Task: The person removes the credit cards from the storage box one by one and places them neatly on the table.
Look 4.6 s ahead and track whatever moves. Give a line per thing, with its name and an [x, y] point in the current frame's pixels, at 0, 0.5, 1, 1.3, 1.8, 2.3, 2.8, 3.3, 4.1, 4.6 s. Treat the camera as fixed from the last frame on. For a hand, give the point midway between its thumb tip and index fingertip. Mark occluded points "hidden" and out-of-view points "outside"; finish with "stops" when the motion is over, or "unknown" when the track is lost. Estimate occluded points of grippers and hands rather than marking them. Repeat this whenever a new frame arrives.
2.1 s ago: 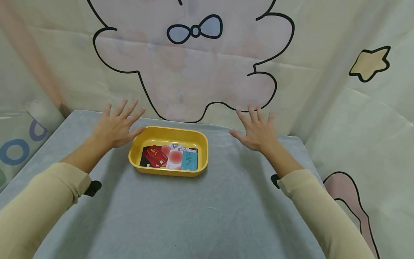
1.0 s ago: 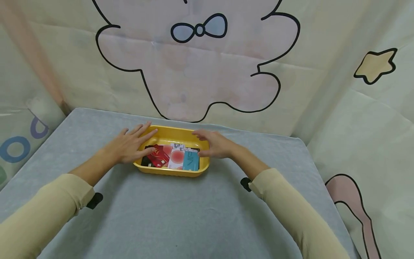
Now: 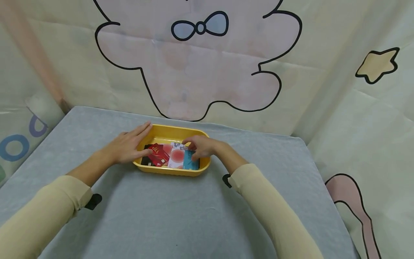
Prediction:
teal VIP card: [191, 160] [191, 160] [190, 160] [191, 159] [192, 159] [192, 157] [199, 139] [216, 125] [229, 136] [229, 140]
right hand: [189, 153] [189, 154] [188, 152] [189, 151] [191, 150] [192, 148] [203, 128] [226, 117] [240, 131] [241, 133]

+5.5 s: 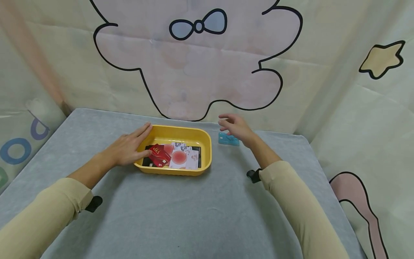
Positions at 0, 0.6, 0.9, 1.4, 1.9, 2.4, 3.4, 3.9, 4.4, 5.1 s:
white card with red circles: [179, 159] [179, 159] [179, 159] [179, 159] [179, 159] [179, 159] [179, 158] [180, 158] [185, 154] [205, 135]
right hand: [221, 119] [196, 131] [185, 141] [181, 144] [178, 148] [176, 149] [182, 151] [185, 151] [189, 145] [212, 126]

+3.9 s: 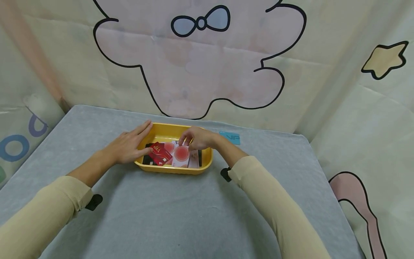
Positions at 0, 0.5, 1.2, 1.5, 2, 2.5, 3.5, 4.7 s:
white card with red circles: [181, 156] [186, 153] [207, 134] [220, 124] [238, 124] [248, 131] [253, 138] [251, 141]
right hand: [185, 149] [190, 143] [213, 125] [231, 117] [251, 118] [261, 128] [267, 137] [262, 134]

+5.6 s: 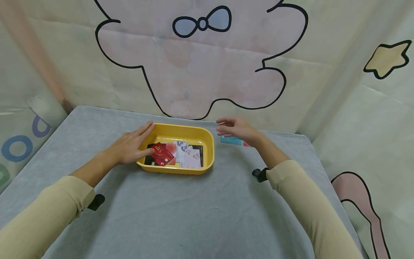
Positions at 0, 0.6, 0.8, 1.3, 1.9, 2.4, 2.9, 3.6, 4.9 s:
pale pink floral card: [193, 158] [193, 158] [193, 158] [193, 158] [193, 158] [191, 158] [191, 159] [193, 158] [207, 137]
right hand: [218, 125] [200, 134] [197, 137] [190, 143] [191, 146] [191, 148] [190, 148] [193, 150] [212, 128]

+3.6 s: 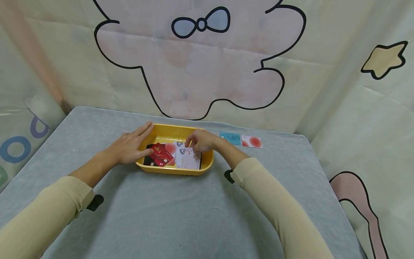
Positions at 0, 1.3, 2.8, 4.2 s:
pale pink floral card: [192, 158] [207, 137] [233, 143] [232, 150]
right hand: [192, 150] [211, 128] [242, 137] [241, 148]

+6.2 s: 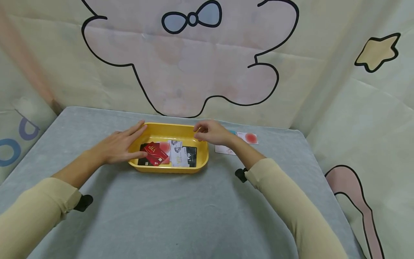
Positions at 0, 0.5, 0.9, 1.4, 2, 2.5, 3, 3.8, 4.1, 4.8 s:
white card with gray print: [179, 156] [179, 156] [179, 156] [179, 156] [179, 157] [178, 157] [178, 156] [179, 156] [179, 156] [189, 152]
right hand: [196, 135] [187, 140] [182, 143] [180, 146] [177, 148] [177, 149] [176, 150] [180, 147] [178, 147] [191, 140]

